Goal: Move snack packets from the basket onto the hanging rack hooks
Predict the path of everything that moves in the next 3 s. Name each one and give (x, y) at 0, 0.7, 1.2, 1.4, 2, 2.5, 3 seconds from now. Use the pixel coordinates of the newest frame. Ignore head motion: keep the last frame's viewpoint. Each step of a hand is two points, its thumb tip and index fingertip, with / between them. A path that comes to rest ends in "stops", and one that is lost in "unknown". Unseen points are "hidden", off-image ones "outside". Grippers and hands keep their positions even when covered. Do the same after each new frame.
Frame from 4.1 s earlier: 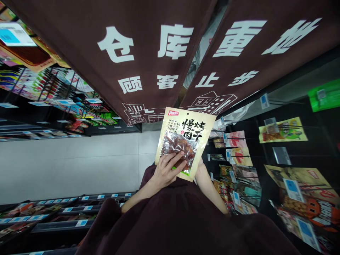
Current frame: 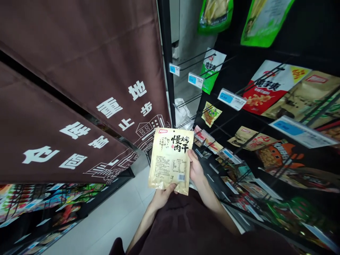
beige meat jerky packet: (172, 160) (193, 162) (228, 170) (236, 173) (231, 178) (246, 171) (272, 157)
left hand: (175, 183)/(178, 188) (194, 179)/(190, 167) (213, 195)/(225, 183) (239, 155)/(242, 144) (307, 123)/(293, 118) (286, 132)/(281, 121) (275, 124)/(283, 119)
right hand: (188, 150)/(187, 150) (223, 162)/(211, 151) (241, 162)/(235, 159) (245, 164)/(238, 161) (249, 169)/(242, 165) (265, 169)/(259, 166) (288, 159)/(282, 164)

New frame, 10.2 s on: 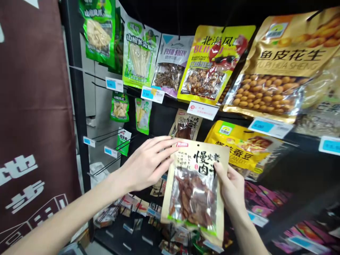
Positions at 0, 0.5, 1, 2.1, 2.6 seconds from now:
beige meat jerky packet: (196, 188) (194, 151) (196, 141) (188, 130) (180, 137)
left hand: (171, 162)/(182, 149) (200, 142)/(201, 122) (203, 134)/(201, 118) outside outside
right hand: (214, 165)/(211, 167) (214, 136)/(209, 136) (215, 129)/(211, 130) (192, 124)/(196, 121) (178, 141)/(183, 131)

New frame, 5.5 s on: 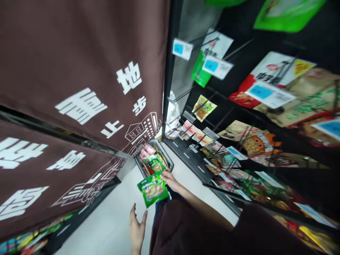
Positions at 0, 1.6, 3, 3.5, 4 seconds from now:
green chicken feet packet: (154, 190) (199, 173) (176, 194) (179, 207) (171, 205)
left hand: (144, 211)/(136, 204) (202, 185)/(192, 176) (171, 207)/(167, 193) (171, 216)/(167, 202) (165, 218)/(160, 206)
right hand: (159, 177)/(160, 178) (216, 192)/(204, 176) outside unknown

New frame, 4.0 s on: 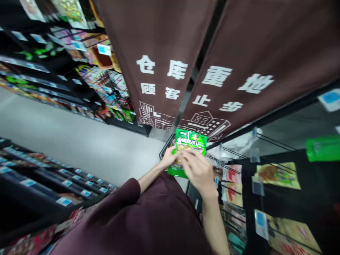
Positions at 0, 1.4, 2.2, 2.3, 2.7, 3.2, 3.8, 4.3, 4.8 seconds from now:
green chicken feet packet: (188, 152) (196, 155) (191, 155) (191, 155) (190, 155) (190, 154) (186, 156) (187, 171) (193, 170)
left hand: (181, 150)/(181, 148) (186, 144)/(190, 149) (180, 145)/(184, 149) (180, 145)/(184, 149) (178, 145)/(182, 150) (182, 149)/(184, 146) (183, 149)/(184, 148) unknown
right hand: (182, 163)/(177, 155) (206, 171)/(202, 165) (201, 171)/(196, 167) (200, 172)/(195, 167) (199, 172)/(194, 167) (201, 171)/(196, 167) (211, 171)/(201, 169) (199, 166)/(199, 162) (208, 167)/(209, 164)

